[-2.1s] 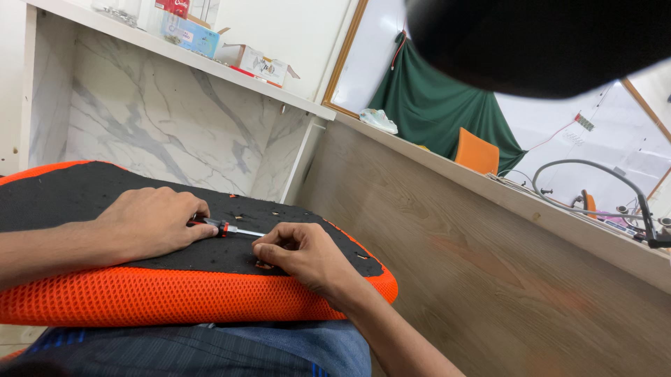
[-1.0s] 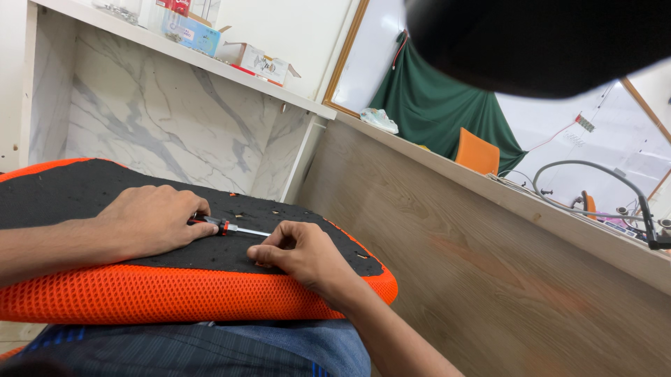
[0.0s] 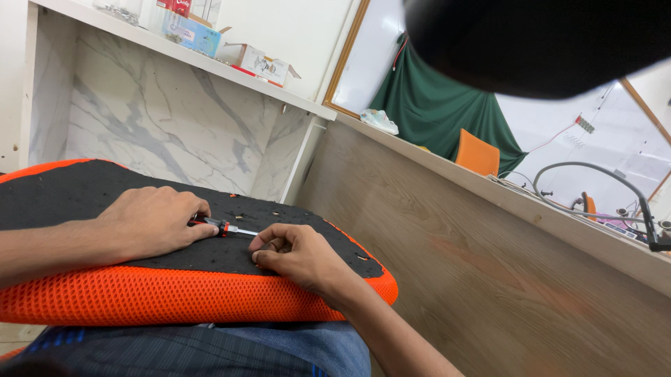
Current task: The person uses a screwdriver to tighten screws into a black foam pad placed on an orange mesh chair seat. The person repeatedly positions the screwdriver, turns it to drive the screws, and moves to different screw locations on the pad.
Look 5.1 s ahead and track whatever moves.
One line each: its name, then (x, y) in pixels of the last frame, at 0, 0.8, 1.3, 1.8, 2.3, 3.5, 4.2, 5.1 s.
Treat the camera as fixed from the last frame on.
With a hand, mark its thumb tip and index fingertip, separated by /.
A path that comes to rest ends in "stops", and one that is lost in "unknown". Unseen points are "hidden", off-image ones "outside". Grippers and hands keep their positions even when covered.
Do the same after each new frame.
right hand: (257, 259)/(256, 257) (261, 249)/(259, 252) (240, 259)/(271, 265) (256, 258)/(259, 244) (256, 261)/(264, 260) (246, 259)/(259, 246) (257, 260)/(246, 257) (252, 253)/(274, 256)

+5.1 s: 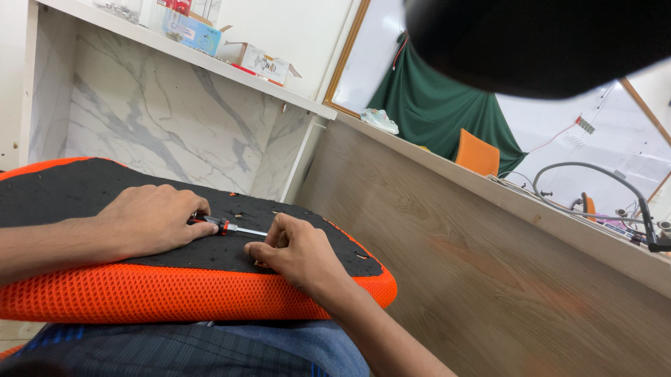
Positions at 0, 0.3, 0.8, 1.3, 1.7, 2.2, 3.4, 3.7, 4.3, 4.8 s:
red and black screwdriver: (212, 221) (212, 221) (212, 221) (211, 222) (210, 222) (233, 233) (289, 161) (301, 163) (290, 165) (279, 162)
left hand: (213, 232)/(200, 221) (211, 231)/(200, 221) (211, 232)/(199, 223) (211, 232)/(200, 220) (210, 234)/(198, 220) (229, 237)/(227, 223) (257, 237)/(246, 250) (256, 257)/(257, 253) (270, 247)/(270, 250) (269, 245)/(270, 245)
right hand: (251, 251)/(272, 253) (246, 249)/(260, 257) (249, 256)/(274, 264) (252, 248)/(251, 250) (255, 253)/(267, 257) (261, 245)/(259, 239) (276, 191)/(269, 192) (287, 189)/(278, 189) (273, 192)/(272, 201) (273, 199)/(262, 204)

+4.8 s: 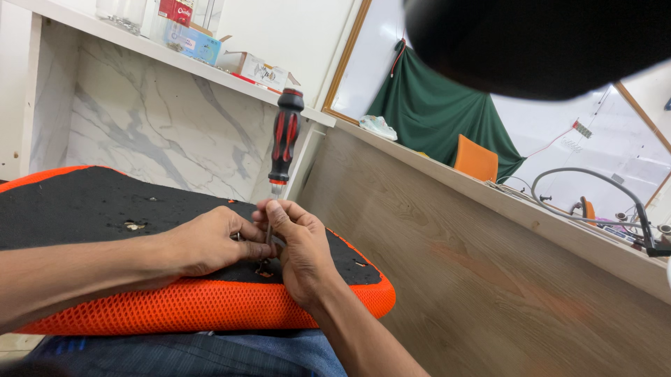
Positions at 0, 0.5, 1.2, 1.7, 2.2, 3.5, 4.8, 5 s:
red and black screwdriver: (280, 170) (284, 172) (286, 172) (272, 172) (288, 175) (308, 183) stops
right hand: (274, 206)/(263, 212) (278, 206)/(264, 209) (271, 204)/(264, 215) (274, 206)/(259, 211) (276, 207)/(269, 209) (287, 215)/(283, 220) (278, 222)/(266, 223) (284, 216)/(268, 218)

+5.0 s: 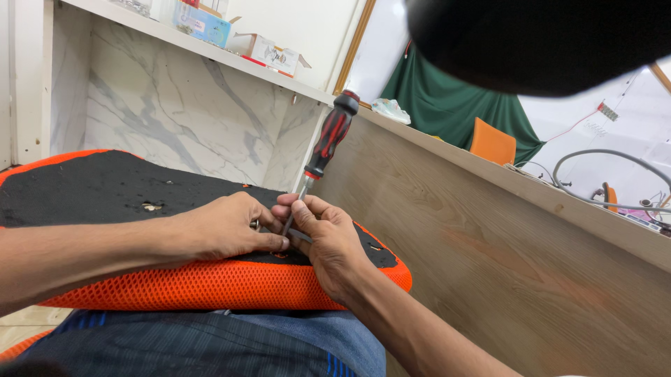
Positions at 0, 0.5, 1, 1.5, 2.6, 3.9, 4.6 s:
red and black screwdriver: (316, 165) (309, 165) (291, 161) (309, 163) stops
right hand: (296, 198)/(280, 200) (291, 200)/(286, 206) (287, 208)/(275, 206) (297, 199)/(284, 197) (289, 202)/(278, 207) (286, 204)/(291, 214) (286, 202)/(285, 210)

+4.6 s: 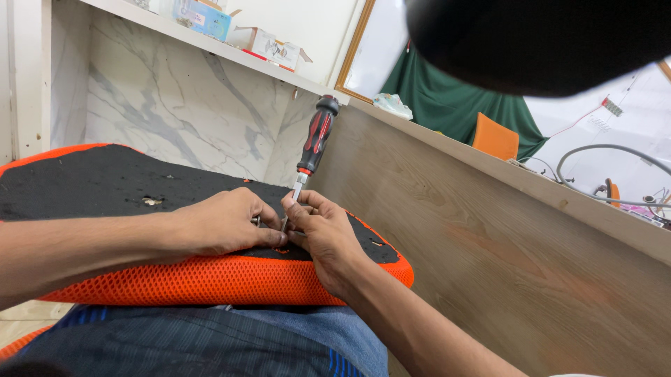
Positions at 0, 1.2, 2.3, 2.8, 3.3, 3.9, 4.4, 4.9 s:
red and black screwdriver: (308, 162) (374, 207) (384, 231) (398, 262) (390, 188) (323, 172) (319, 166) (319, 163)
orange mesh chair seat with black pad: (207, 228) (191, 219) (186, 218) (187, 228) (185, 234) stops
left hand: (284, 242)/(275, 243) (82, 156)/(78, 143) (300, 306)/(299, 270) (244, 352)/(295, 280) (300, 251)/(291, 275) (264, 190)/(277, 201) (275, 202)/(284, 217) (279, 203)/(285, 217)
right hand: (287, 198)/(285, 206) (383, 227)/(386, 241) (355, 236)/(356, 247) (368, 269)/(367, 285) (388, 201)/(388, 223) (310, 195)/(304, 198) (303, 192)/(296, 195) (304, 189)/(298, 191)

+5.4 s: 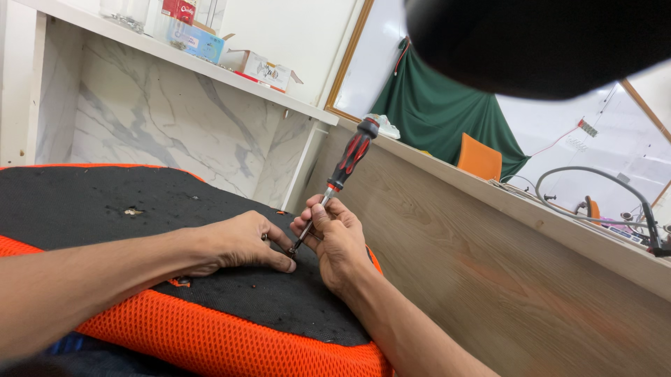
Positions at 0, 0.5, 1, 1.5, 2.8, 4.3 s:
red and black screwdriver: (337, 180) (298, 193) (181, 238) (228, 253) (228, 253) (174, 233)
small dark screw: hidden (252, 202) (269, 197) (277, 212) (285, 255) hidden
left hand: (290, 271)/(291, 257) (250, 182)/(255, 199) (275, 194)/(268, 206) (273, 206)/(272, 230) (264, 234)/(249, 241) (248, 199)/(241, 200)
right hand: (315, 203)/(309, 204) (300, 221)/(291, 227) (259, 232)/(253, 245) (262, 222)/(264, 234) (283, 246)/(289, 244) (239, 259)/(243, 251)

